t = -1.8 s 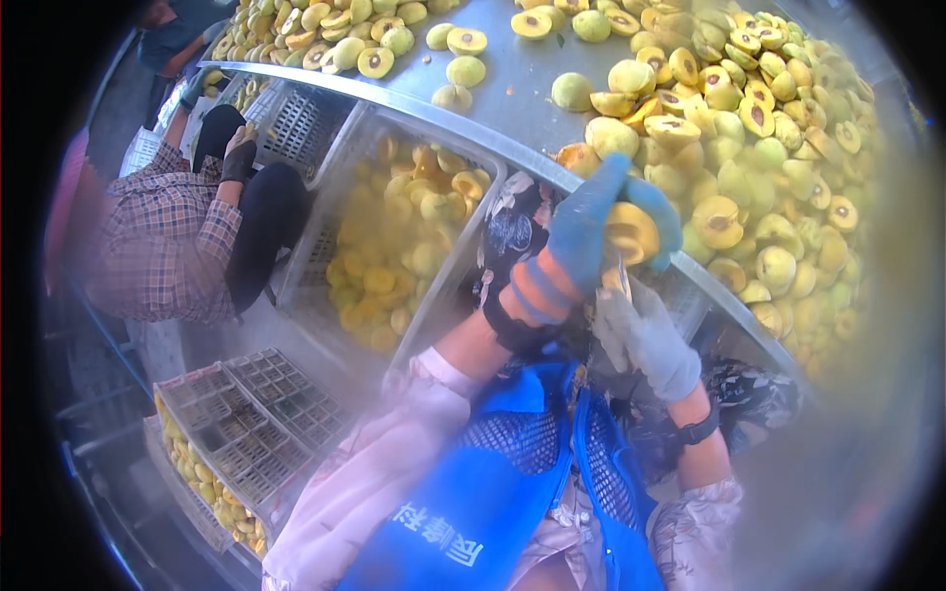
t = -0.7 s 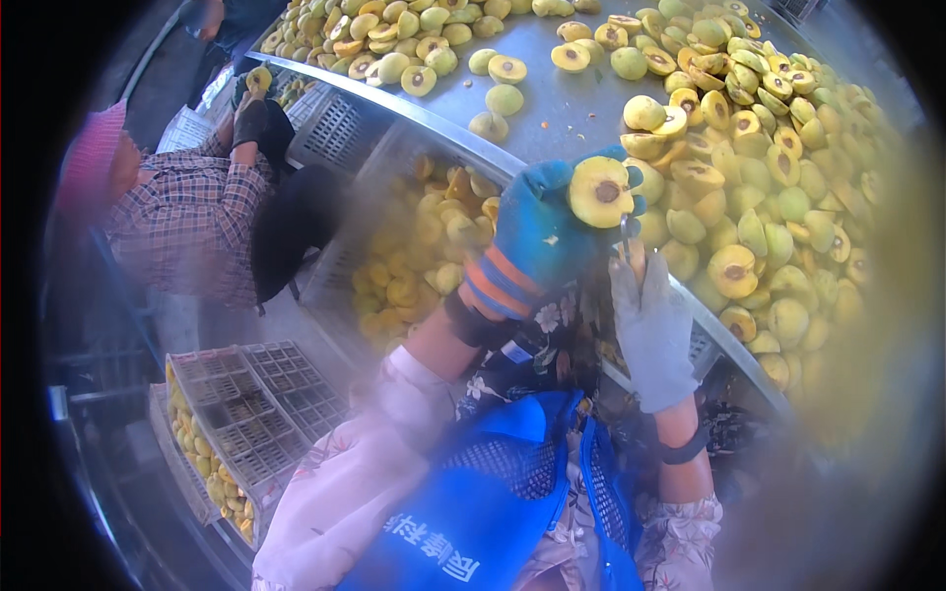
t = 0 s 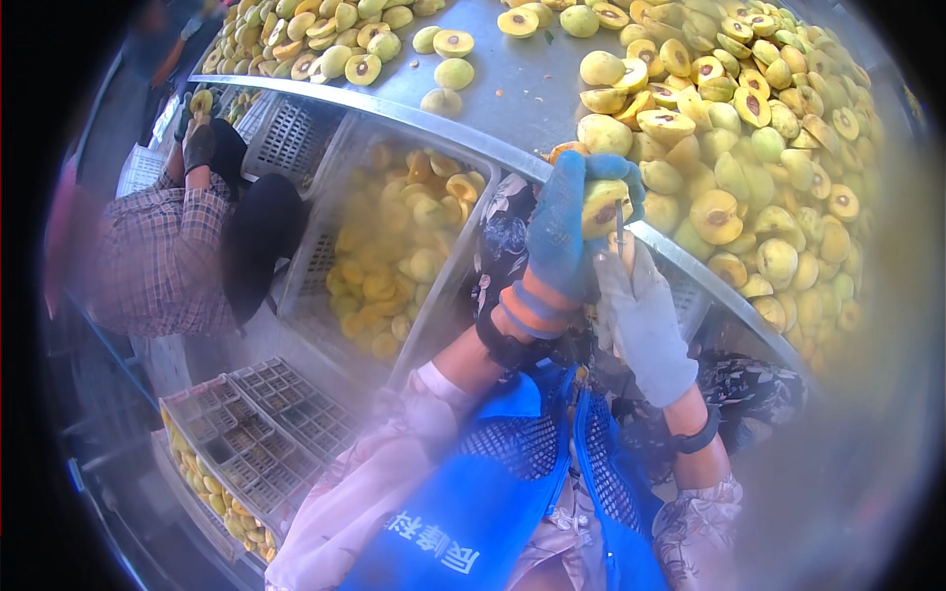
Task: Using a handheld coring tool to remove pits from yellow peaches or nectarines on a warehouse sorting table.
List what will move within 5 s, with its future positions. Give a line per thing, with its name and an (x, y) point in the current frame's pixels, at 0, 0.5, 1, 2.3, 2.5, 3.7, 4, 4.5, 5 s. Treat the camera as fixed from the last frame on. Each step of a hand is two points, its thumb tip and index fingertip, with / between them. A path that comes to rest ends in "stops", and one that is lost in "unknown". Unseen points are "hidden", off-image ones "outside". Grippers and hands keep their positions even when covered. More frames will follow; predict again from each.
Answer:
metal coring tool with wooden handle: (624, 242) (633, 273) hidden (615, 320) (614, 319) (595, 283) (622, 233) (636, 263) (628, 275)
yellow peach half: (605, 207) (632, 232) (637, 255) hidden hidden hidden hidden hidden hidden
yellow peach half: (602, 68) (602, 68) (602, 68) (602, 68) (593, 60) (579, 186) (588, 223) (622, 242) (625, 261)
left hand: (580, 173)/(626, 181) (635, 222)/(642, 214) (644, 204)/(666, 213) (583, 108)/(565, 84) (621, 97)/(603, 72) (530, 158)/(598, 150) (600, 202)/(619, 181) (634, 241)/(642, 226) (612, 222)/(635, 220)
right hand: (600, 264)/(612, 262) (609, 294)/(616, 276) (652, 336)/(645, 317) (609, 324)/(624, 321) (604, 324)/(620, 325) (580, 286)/(604, 252) (605, 262)/(634, 242) (614, 287)/(622, 274) (607, 302)/(601, 310)

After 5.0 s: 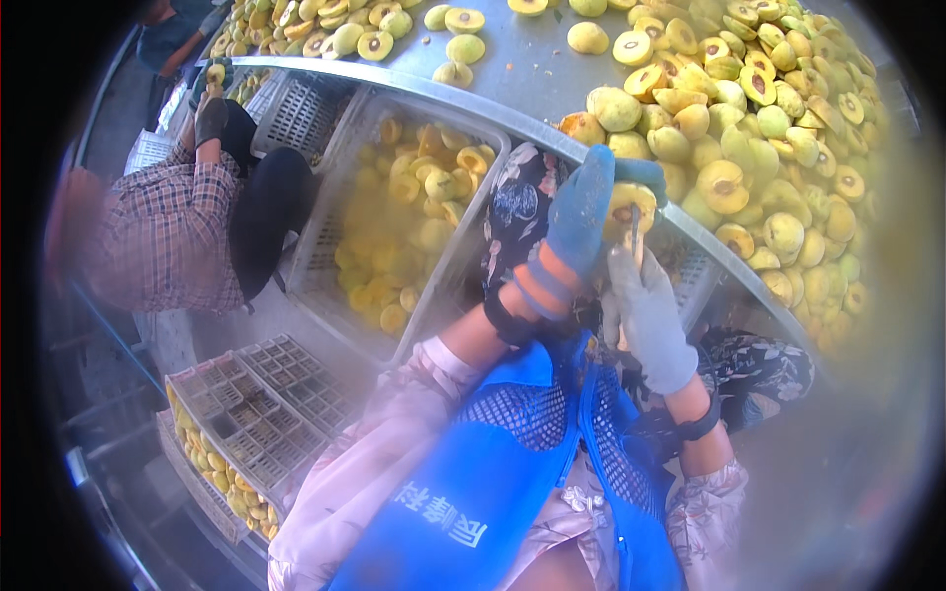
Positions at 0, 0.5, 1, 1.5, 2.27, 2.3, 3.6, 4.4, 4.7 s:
metal coring tool with wooden handle: (634, 236) (641, 262) (615, 269) (591, 281) (624, 207) (627, 207) (640, 251) (635, 289) (632, 266)
yellow peach half: (630, 210) (654, 226) (620, 218) hidden hidden hidden hidden hidden hidden
yellow peach half: (613, 108) (613, 108) (613, 108) (628, 109) (588, 165) (589, 163) (636, 222) (658, 267) (495, 173)
left hand: (617, 182)/(639, 183) (631, 217)/(629, 196) (588, 163)/(625, 181) (623, 122)/(614, 83) (550, 129)/(610, 126) (563, 131)/(610, 127) (648, 180)/(655, 191) (664, 239)/(676, 246) (507, 149)/(512, 152)
right hand: (613, 262)/(608, 272) (625, 281)/(616, 281) (602, 291)/(593, 296) (582, 294)/(593, 289) (610, 233)/(626, 215) (613, 232)/(629, 216) (642, 285)/(642, 251) (628, 321)/(616, 328) (610, 296)/(618, 285)

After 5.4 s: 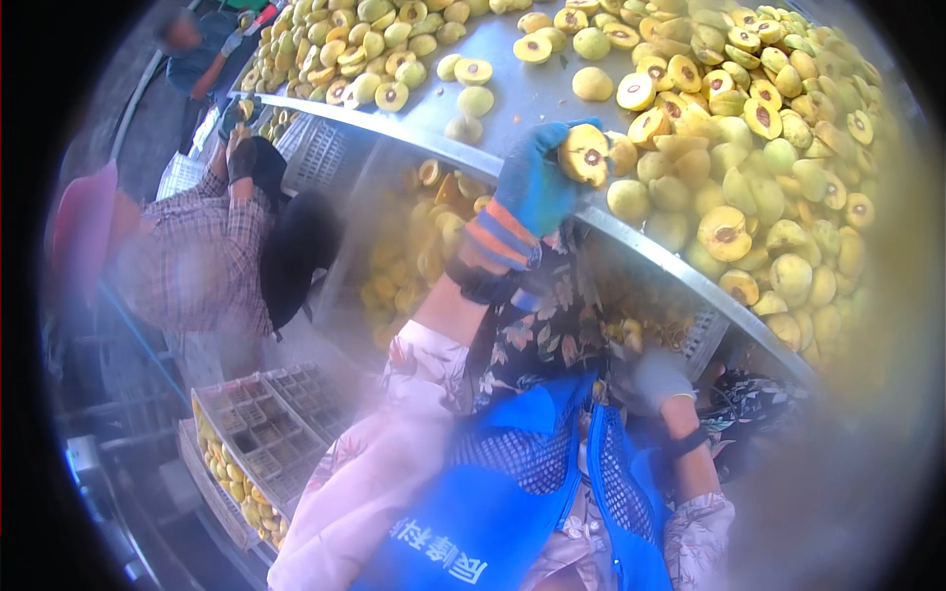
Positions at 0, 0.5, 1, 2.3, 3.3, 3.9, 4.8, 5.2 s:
metal coring tool with wooden handle: (624, 340) (643, 281) (639, 291) (649, 317) (632, 332) (626, 318) (655, 296) (659, 307)
bruised orange-yellow peach half: (585, 154) (603, 237) (623, 267) (649, 282) (639, 295) (591, 249) hidden hidden
left hand: (588, 160)/(594, 143) (607, 223)/(626, 201) (587, 224)/(630, 227) (608, 232)/(645, 245) (608, 241)/(650, 267) (556, 224)/(593, 216) (437, 241)/(417, 215) (416, 252)/(406, 233)
right hand: (628, 361)/(642, 357) (628, 303)/(647, 297) (617, 309)/(631, 297) (627, 332)/(643, 324) (616, 352)/(620, 349) (605, 342)/(624, 322) (645, 310)/(657, 302) (647, 323)/(655, 309)

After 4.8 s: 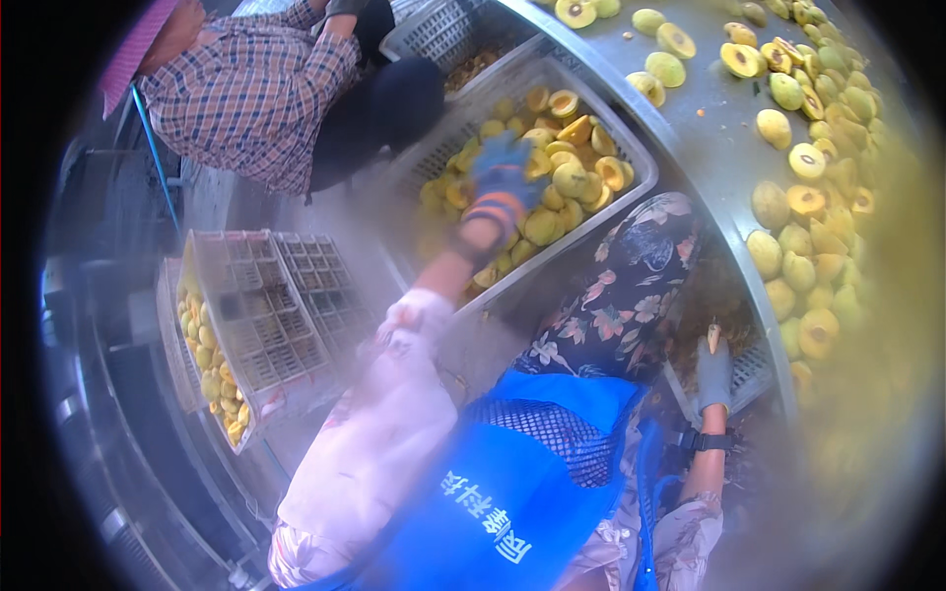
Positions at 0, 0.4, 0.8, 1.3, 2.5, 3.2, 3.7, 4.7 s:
metal coring tool with wooden handle: (712, 337) (712, 349) (695, 343) (713, 370) (731, 378) (761, 342) (751, 363) (754, 381)
brown-speckled yellow peach half: (770, 204) (770, 204) (770, 204) (770, 204) (790, 267) (775, 311) (784, 346) (786, 364)
left hand: (543, 180)/(534, 144) (502, 178)/(500, 154) (470, 213)/(459, 192) (537, 180)/(536, 166) (770, 238)/(793, 242) (773, 313)/(781, 284) (790, 348)/(796, 319) (797, 297)/(803, 339)
right hand: (699, 345)/(710, 343) (696, 358)/(707, 349) (686, 348)/(696, 349) (694, 367)/(702, 365) (702, 392)/(719, 376) (731, 358)/(759, 341) (726, 374)/(735, 364) (739, 398)/(734, 383)

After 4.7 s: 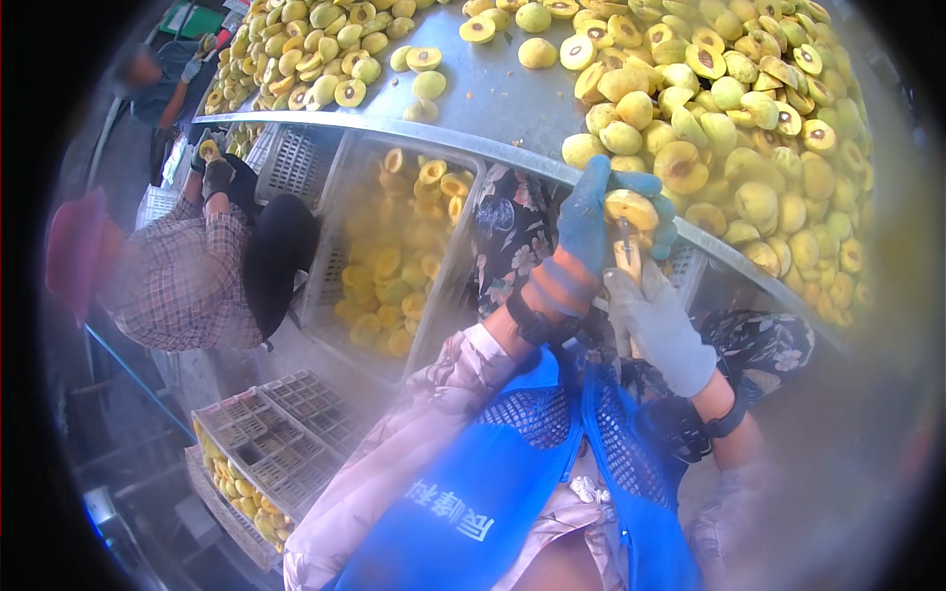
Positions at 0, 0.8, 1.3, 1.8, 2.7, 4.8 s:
metal coring tool with wooden handle: (627, 251) (617, 260) (591, 295) (618, 228) (625, 220) (591, 287)
brown-speckled yellow peach half: (630, 214) (478, 210) hidden hidden hidden hidden
yellow peach half: (537, 53) (537, 53) (539, 76) (541, 107) (617, 192) hidden
left hand: (592, 159)/(644, 184) (459, 190)/(477, 186) (561, 64)/(554, 44) (573, 110)/(573, 95) (583, 130)/(621, 155) (464, 163)/(447, 141)
right hand: (617, 273)/(615, 266) (607, 289)/(612, 283) (591, 304)/(589, 309) (618, 264)/(627, 239) (622, 258)/(621, 215) (589, 298)/(608, 289)

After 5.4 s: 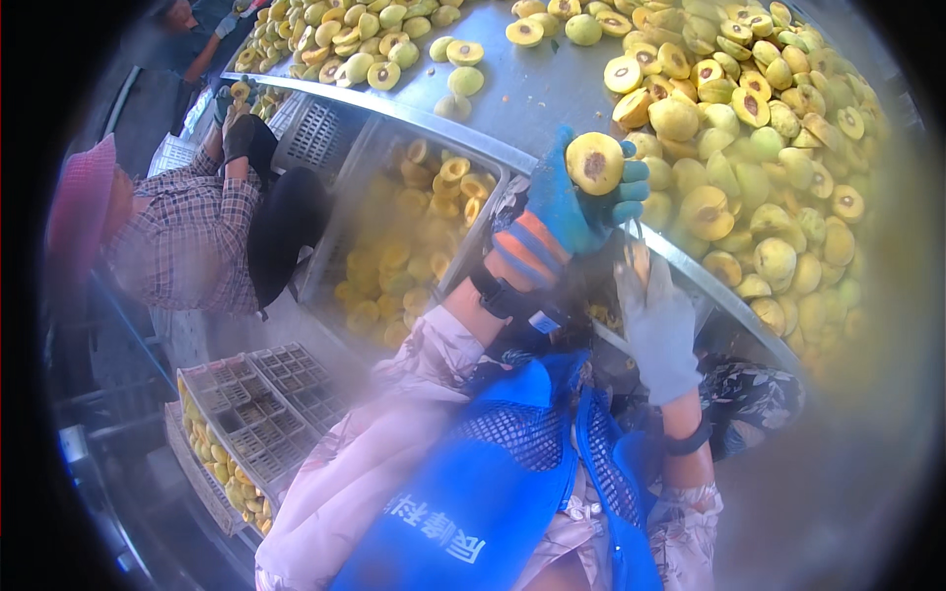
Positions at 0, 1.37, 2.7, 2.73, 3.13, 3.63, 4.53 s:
metal coring tool with wooden handle: (637, 254) (622, 315) (643, 249) (646, 249) (629, 251) (645, 263) (615, 317)
yellow peach half: (594, 163) (455, 182) hidden hidden hidden hidden hidden
yellow peach half: (608, 178) (608, 178) (629, 229) (630, 230) (615, 225) (633, 235) (485, 188)
left hand: (572, 131)/(630, 151) (489, 183)/(477, 166) (613, 203)/(635, 196) (616, 207)/(637, 197) (611, 211)/(635, 192) (636, 211)/(662, 213) (526, 172)/(513, 155)
right hand: (617, 282)/(641, 277) (614, 314)/(627, 305) (621, 273)/(625, 270) (622, 275)/(629, 268) (614, 277)/(634, 264) (627, 281)/(621, 282) (602, 328)/(618, 317)

